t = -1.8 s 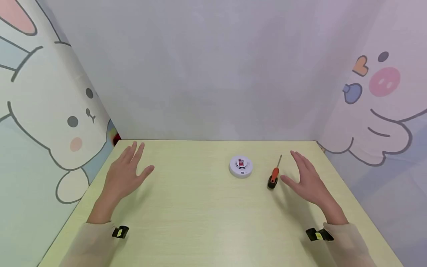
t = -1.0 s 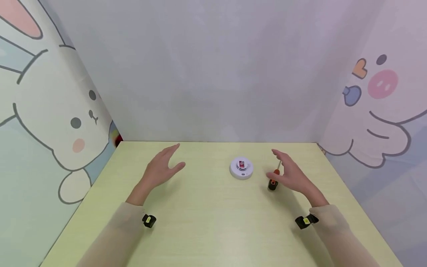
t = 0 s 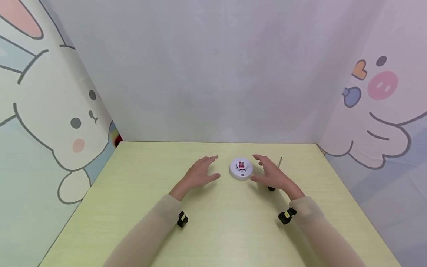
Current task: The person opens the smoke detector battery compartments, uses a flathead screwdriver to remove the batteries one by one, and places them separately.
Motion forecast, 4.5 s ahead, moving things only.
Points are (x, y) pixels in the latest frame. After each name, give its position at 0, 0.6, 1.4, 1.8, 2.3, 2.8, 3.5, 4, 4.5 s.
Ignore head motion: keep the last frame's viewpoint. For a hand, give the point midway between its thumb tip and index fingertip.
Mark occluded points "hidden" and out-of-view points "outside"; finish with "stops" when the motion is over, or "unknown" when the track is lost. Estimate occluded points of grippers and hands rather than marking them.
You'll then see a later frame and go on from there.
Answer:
round white smoke detector: (241, 168) (241, 168) (241, 169) (241, 169) (239, 169) (234, 169) (227, 172) (222, 175) (218, 179)
left hand: (219, 166) (230, 167) (235, 170) (236, 170) (233, 170) (228, 170) (220, 173) (214, 176) (210, 182)
right hand: (254, 167) (251, 169) (249, 170) (249, 170) (246, 171) (241, 172) (234, 176) (227, 179) (223, 184)

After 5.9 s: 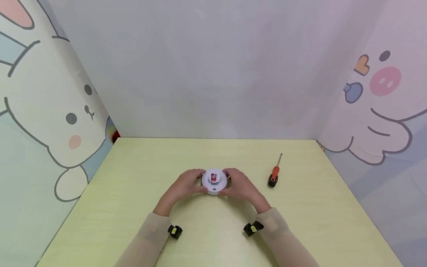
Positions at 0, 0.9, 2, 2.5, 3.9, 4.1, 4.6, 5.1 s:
round white smoke detector: (214, 182) (214, 183) (214, 183) (214, 182) (214, 179) (214, 177) (214, 173) (215, 172)
left hand: (207, 184) (207, 182) (207, 186) (207, 185) (206, 182) (205, 181) (204, 176) (205, 175)
right hand: (221, 185) (224, 182) (222, 184) (220, 185) (222, 181) (222, 180) (223, 175) (224, 169)

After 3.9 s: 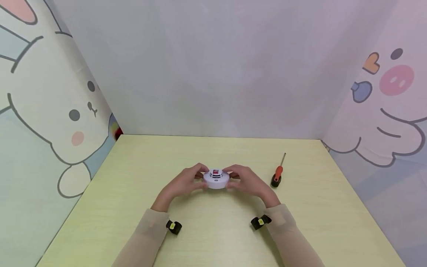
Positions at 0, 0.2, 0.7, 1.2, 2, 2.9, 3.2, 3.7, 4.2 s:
left hand: (208, 181) (207, 180) (206, 175) (207, 174) (207, 169) (208, 170) (208, 172) (208, 174) (209, 176)
right hand: (224, 181) (224, 179) (225, 175) (227, 168) (228, 167) (227, 170) (226, 172) (226, 173) (226, 176)

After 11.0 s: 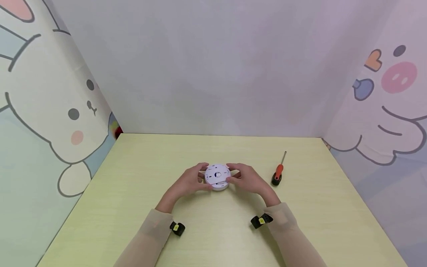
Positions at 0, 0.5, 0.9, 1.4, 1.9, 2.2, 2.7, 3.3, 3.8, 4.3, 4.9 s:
flat white battery cover plate: (218, 175) (218, 175) (218, 175) (216, 175) (217, 175) (217, 175) (217, 175) (217, 175) (219, 171) (235, 165) (270, 159)
right hand: (226, 174) (227, 174) (227, 174) (222, 173) (216, 176) (217, 177) (216, 178) (217, 177) (220, 174) (237, 167) (273, 160)

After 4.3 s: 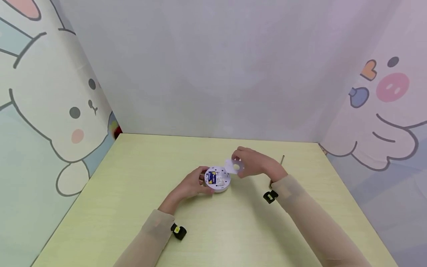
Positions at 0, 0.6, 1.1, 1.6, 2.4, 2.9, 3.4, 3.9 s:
flat white battery cover plate: (234, 167) (268, 162) (267, 160) (260, 160) (258, 162) (258, 164) stops
right hand: (237, 169) (272, 163) (270, 161) (264, 162) (263, 163) (262, 164) (267, 160) (277, 160)

